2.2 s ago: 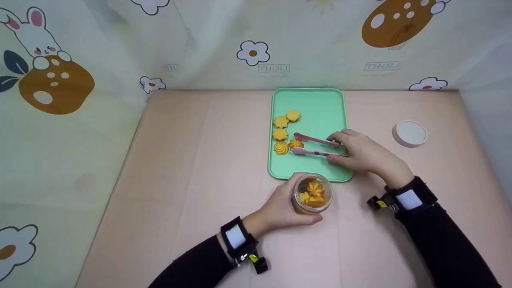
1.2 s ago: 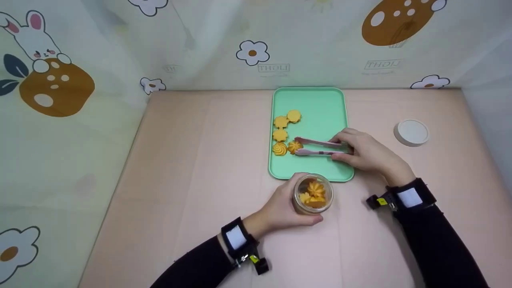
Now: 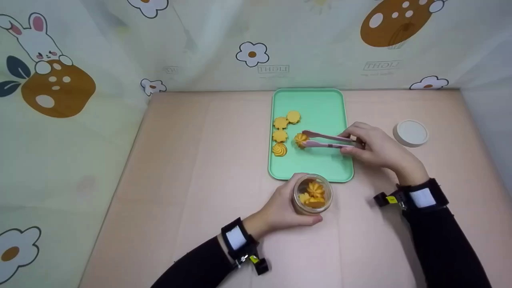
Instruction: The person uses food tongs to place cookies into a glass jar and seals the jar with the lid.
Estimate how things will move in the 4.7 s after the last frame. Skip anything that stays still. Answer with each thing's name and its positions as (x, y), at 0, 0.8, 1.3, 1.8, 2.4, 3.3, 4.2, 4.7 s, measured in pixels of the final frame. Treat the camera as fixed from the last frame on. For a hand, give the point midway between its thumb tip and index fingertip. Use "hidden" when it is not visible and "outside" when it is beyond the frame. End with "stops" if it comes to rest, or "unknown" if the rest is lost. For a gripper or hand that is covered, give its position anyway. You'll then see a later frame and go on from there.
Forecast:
pink food tongs: (341, 142) (359, 158) (365, 181) (361, 183) (363, 180) (359, 127) (323, 117) (322, 119)
yellow star-ridged cookie: (302, 140) (313, 162) (317, 190) (316, 191) (316, 191) hidden hidden hidden
right hand: (338, 148) (362, 165) (364, 188) (356, 191) (357, 189) (353, 133) (319, 122) (318, 123)

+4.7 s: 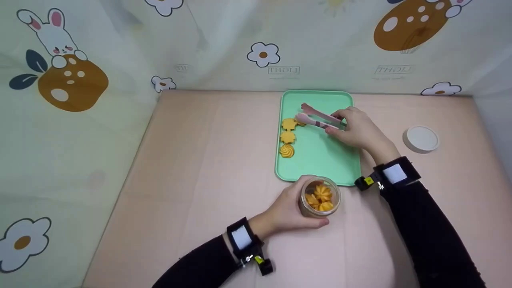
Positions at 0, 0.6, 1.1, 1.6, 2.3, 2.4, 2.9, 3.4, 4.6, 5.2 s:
pink food tongs: (330, 122) (331, 127) (333, 128) (366, 133) (383, 181) (379, 187) (372, 190) (369, 190) (376, 174) (361, 142)
yellow scalloped cookie: (301, 122) (301, 121) (302, 122) (318, 124) (328, 181) (324, 190) (320, 192) (318, 193) (312, 194) (312, 194)
right hand: (326, 126) (327, 132) (329, 132) (358, 140) (378, 190) (375, 193) (366, 198) (361, 199) (370, 182) (354, 148)

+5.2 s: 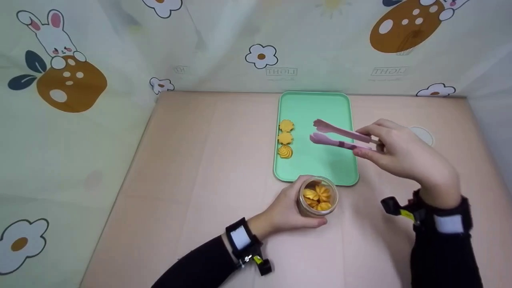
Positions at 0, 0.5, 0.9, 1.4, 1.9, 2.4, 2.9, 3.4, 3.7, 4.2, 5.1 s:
pink food tongs: (358, 142) (325, 126) (316, 125) (316, 133) (321, 133) (326, 131) (340, 129) (364, 155) (368, 178) (368, 182) (369, 188)
yellow flower-shaped cookie: (286, 126) (286, 126) (286, 126) (285, 127) (290, 128) (295, 125) (304, 120) (320, 155) (322, 184) (323, 186) (317, 193)
right hand: (352, 148) (319, 129) (311, 128) (310, 137) (315, 138) (320, 136) (336, 135) (361, 161) (361, 185) (362, 188) (360, 195)

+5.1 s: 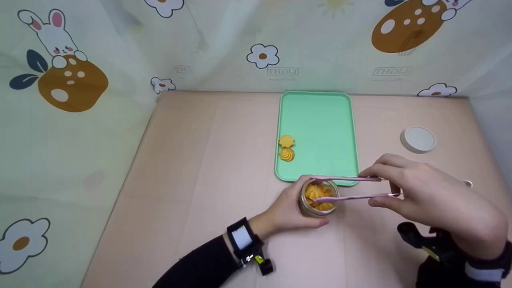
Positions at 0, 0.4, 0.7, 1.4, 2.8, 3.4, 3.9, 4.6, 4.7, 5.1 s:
pink food tongs: (371, 188) (370, 174) (359, 155) (320, 145) (320, 148) (322, 150) (333, 142) (384, 182) (382, 191) (371, 191)
yellow flower-shaped cookie: (286, 142) (286, 142) (286, 142) (286, 142) (285, 146) (291, 144) (299, 134) (332, 177) (329, 188) (324, 191)
right hand: (362, 195) (362, 181) (351, 162) (312, 147) (313, 153) (316, 156) (326, 148) (374, 190) (370, 198) (362, 199)

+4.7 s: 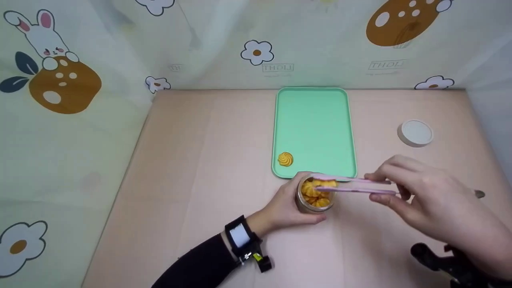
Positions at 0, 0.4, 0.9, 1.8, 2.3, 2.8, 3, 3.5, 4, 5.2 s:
pink food tongs: (378, 186) (367, 186) (374, 194) (345, 149) (328, 154) (322, 157) (321, 155) (321, 154) (332, 148) (373, 183)
yellow swirl cookie: (286, 159) (286, 159) (286, 159) (286, 159) (286, 159) (282, 159) (282, 155) (284, 153) (291, 146) (318, 190)
right hand: (366, 193) (358, 195) (365, 202) (333, 154) (317, 159) (312, 163) (310, 160) (312, 159) (322, 154) (363, 190)

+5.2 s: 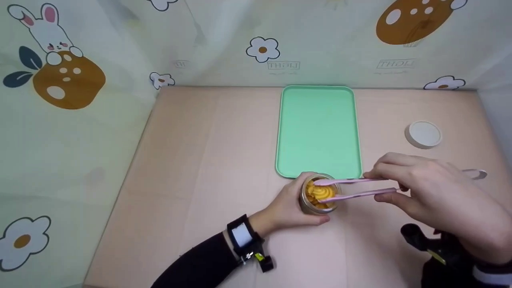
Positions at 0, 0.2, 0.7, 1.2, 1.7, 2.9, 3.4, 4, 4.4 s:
pink food tongs: (379, 186) (375, 187) (376, 188) (372, 176) (352, 128) (343, 135) stops
white jar lid: (424, 134) (424, 134) (424, 134) (424, 134) (424, 134) (424, 134) (423, 133) (421, 119) (354, 159)
right hand: (369, 193) (365, 195) (364, 196) (360, 183) (344, 132) (404, 115) (411, 130) (405, 113) (341, 162)

